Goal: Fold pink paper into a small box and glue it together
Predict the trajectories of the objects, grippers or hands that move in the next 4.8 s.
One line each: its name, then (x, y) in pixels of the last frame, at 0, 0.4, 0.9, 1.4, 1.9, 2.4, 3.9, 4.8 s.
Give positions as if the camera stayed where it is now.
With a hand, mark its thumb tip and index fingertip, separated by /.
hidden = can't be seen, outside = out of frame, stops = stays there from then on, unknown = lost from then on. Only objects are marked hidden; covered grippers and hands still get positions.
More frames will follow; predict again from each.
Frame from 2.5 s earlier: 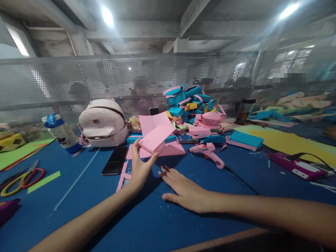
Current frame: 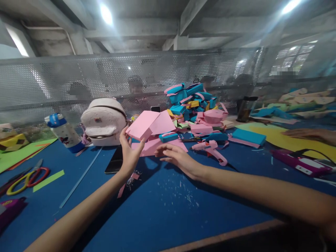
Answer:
pink folded paper box: (142, 126) (167, 138) (185, 149) (179, 179) (188, 183) (178, 183) (181, 183) (170, 156)
left hand: (145, 138)/(129, 128) (154, 143)/(168, 146) unknown
right hand: (162, 151)/(158, 150) (180, 147)/(177, 138) (195, 160)/(185, 149) (216, 169)/(206, 164) (207, 194)/(195, 183) (195, 178)/(186, 175) (198, 170)/(187, 169) (184, 157)/(185, 157)

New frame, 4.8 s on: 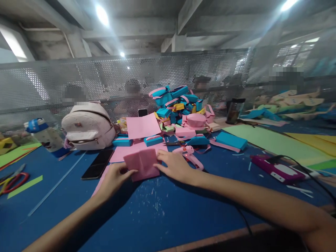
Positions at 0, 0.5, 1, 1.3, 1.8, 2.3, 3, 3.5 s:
pink folded paper box: (143, 165) (145, 164) (144, 165) (145, 163) (140, 161) (139, 164) (154, 170) (151, 189)
left hand: (138, 170)/(136, 174) (139, 170)/(135, 160) (137, 173)/(136, 154) (139, 174)/(139, 161) (125, 161)/(123, 149) (135, 165)/(136, 157) (142, 177)/(150, 169) (136, 169)/(136, 159)
right hand: (156, 165)/(158, 165) (157, 166)/(161, 162) (155, 172)/(150, 160) (155, 169)/(151, 160) (158, 168)/(150, 160) (157, 169)/(150, 167) (154, 173)/(150, 172) (154, 170)/(155, 176)

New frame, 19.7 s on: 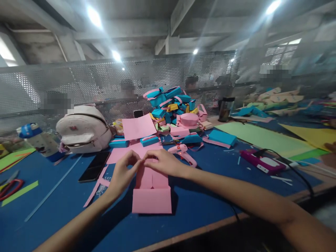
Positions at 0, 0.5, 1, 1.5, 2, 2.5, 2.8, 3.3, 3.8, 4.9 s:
pink folded paper box: (152, 190) (158, 175) (159, 182) (160, 186) (160, 186) (159, 185) (162, 186) (162, 187) (160, 186) (155, 180)
left hand: (143, 159)/(140, 162) (144, 166)/(141, 163) (146, 167)/(146, 166) (148, 169)/(146, 166) (147, 170)/(147, 167) (145, 168)/(146, 167) (147, 170)/(148, 168) (148, 169)/(148, 167) (147, 168)/(147, 166) (144, 169)/(145, 167)
right hand: (145, 163)/(144, 162) (157, 152)/(153, 152) (152, 160)/(146, 161) (148, 165)/(141, 160) (149, 166)/(148, 165) (149, 165)/(149, 161) (148, 164)/(147, 164) (147, 165)/(146, 166) (149, 165)/(148, 165) (148, 160)/(149, 159)

